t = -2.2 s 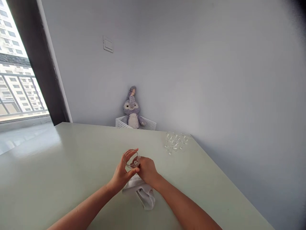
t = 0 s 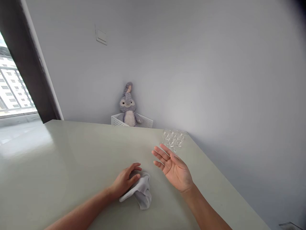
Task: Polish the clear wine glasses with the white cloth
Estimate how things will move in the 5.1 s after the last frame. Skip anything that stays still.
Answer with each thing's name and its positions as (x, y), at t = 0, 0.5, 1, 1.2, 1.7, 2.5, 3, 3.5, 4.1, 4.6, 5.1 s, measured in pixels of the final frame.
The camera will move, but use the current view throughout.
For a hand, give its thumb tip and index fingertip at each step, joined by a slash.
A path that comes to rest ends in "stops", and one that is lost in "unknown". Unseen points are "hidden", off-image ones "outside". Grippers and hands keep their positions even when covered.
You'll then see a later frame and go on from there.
white cloth: (141, 190) (128, 191) (155, 175) (161, 164) (166, 185) (148, 168) (150, 162) (132, 136) (46, 146) (3, 175) (114, 178)
left hand: (138, 174)/(141, 165) (132, 163)/(134, 159) (127, 158)/(130, 158) (127, 158)/(130, 158) (127, 158)/(130, 158) (122, 158)/(123, 156) (159, 165)/(156, 155) (139, 141)/(136, 135) (58, 143)/(51, 142) (27, 168)/(20, 165) (123, 182)/(124, 167)
right hand: (172, 153)/(163, 145) (133, 196)/(130, 180) (160, 159)/(156, 165) (170, 154)/(163, 155) (174, 161)/(167, 161) (158, 154)/(154, 150) (169, 157)/(168, 158) (169, 157)/(168, 158) (168, 158)/(167, 159) (166, 158)/(164, 160) (165, 158)/(162, 161)

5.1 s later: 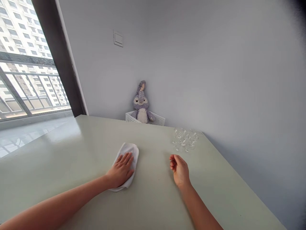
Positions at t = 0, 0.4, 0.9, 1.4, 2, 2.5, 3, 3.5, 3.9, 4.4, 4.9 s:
white cloth: (125, 165) (169, 177) (200, 174) (176, 188) (165, 180) stops
clear wine glass: (177, 141) (177, 141) (177, 141) (177, 141) (177, 142) (154, 142) (151, 143) (114, 128) (105, 125) stops
clear wine glass: hidden hidden hidden hidden hidden (178, 137) (174, 137) (171, 138) (171, 138) (144, 141) (110, 140)
left hand: (134, 171)/(135, 159) (164, 173)/(169, 169) (160, 168)/(163, 166) (153, 156)/(154, 153) (159, 163)/(163, 157) (153, 152)/(149, 143) (153, 148)/(152, 145) (119, 129)/(119, 130) (114, 134)/(111, 129) (147, 148)/(145, 144) (116, 142)/(114, 141)
right hand: (174, 155)/(171, 158) (167, 160)/(164, 161) (196, 166)/(196, 166) (175, 177)/(173, 176) (174, 150)/(176, 146) (173, 147)/(175, 141) (169, 142)/(170, 141) (167, 143)/(166, 142) (165, 144)/(165, 142) (154, 151)/(151, 146) unknown

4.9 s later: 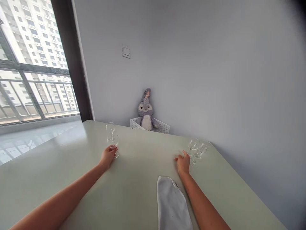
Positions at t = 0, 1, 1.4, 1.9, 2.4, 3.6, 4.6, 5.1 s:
clear wine glass: (114, 146) (104, 136) stops
clear wine glass: (191, 148) (187, 145) (173, 145) (149, 153) (148, 150) (110, 150) (111, 149) (104, 146)
left hand: (119, 149)/(118, 148) (108, 143)/(107, 139) (113, 151)/(112, 146) (125, 156)/(128, 151) (149, 157)/(149, 154) (113, 152)/(113, 152) (113, 152)/(114, 151) unknown

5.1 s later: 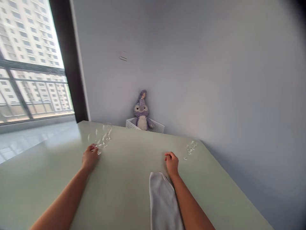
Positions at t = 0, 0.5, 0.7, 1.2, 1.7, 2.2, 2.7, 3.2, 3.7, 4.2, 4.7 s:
white cloth: (164, 202) (164, 202) (164, 202) (164, 202) (164, 202) (164, 202) (164, 202) (164, 202) (164, 202) (164, 202) (147, 185)
wide-bowled clear wine glass: (188, 152) (189, 153) (180, 151) (152, 148) (144, 148) (95, 152) (91, 150) stops
clear wine glass: (102, 145) (95, 142) stops
small clear wine glass: (193, 146) (193, 146) (193, 146) (194, 147) (183, 149) (180, 150) (166, 152) (151, 151) (119, 140) (113, 136) (114, 135)
right hand: (169, 156)/(166, 155) (186, 157)/(188, 153) (177, 157)/(176, 152) (190, 152)/(194, 149) (177, 154)/(177, 153) (176, 155)/(176, 154) (164, 157)/(163, 155) (168, 157)/(167, 156) (166, 158)/(165, 157) (167, 162)/(165, 162) (139, 213)/(136, 187)

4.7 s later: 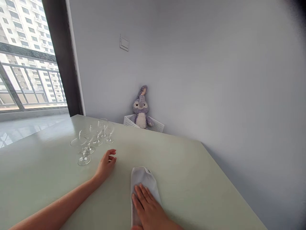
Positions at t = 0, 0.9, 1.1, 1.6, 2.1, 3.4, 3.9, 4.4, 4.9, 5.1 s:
white cloth: (145, 194) (184, 146) (206, 159) (176, 158) (124, 199) (175, 168) (172, 171) (165, 177) (156, 186) (152, 193)
small clear wine glass: (109, 134) (109, 134) (109, 134) (109, 134) (109, 134) (109, 133) (134, 146) (146, 156) (151, 168) (154, 175)
left hand: (115, 158)/(116, 152) (116, 156)/(116, 151) (117, 156)/(116, 152) (118, 156)/(118, 151) (115, 156)/(115, 150) (116, 133)/(105, 131) (134, 150)/(130, 141) (142, 161)/(142, 152) (143, 168)/(148, 158) (144, 172)/(153, 165)
right hand: (134, 224)/(132, 194) (179, 146)/(180, 143) (198, 155)/(201, 153) (168, 159)/(170, 152) (114, 222)/(114, 190) (171, 165)/(169, 162) (178, 162)/(174, 162) unknown

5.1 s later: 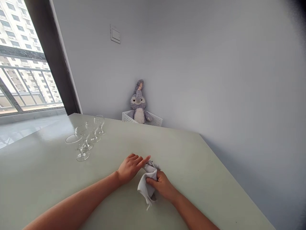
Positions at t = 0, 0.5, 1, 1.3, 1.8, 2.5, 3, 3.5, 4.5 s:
white cloth: (148, 183) (155, 181) (159, 174) (150, 181) (156, 175) (164, 158) (154, 172) (157, 171) (150, 177)
small clear wine glass: (149, 166) (150, 170) (152, 163) (149, 167) (152, 165) (146, 155) (153, 166) (157, 161) (147, 157)
left hand: (141, 164)/(150, 157) (146, 176)/(143, 173) (142, 165)/(145, 160) (144, 170)/(141, 169) (144, 166)/(146, 161) (141, 159)/(140, 163) (145, 172)/(147, 172) (149, 168)/(152, 160) (148, 164)/(149, 154)
right hand: (147, 179)/(146, 179) (153, 183)/(153, 183) (155, 166)/(151, 166) (149, 182)/(147, 179) (154, 167)/(149, 166) (168, 165)/(160, 155) (152, 170)/(150, 165) (164, 160)/(158, 158) (147, 169)/(144, 168)

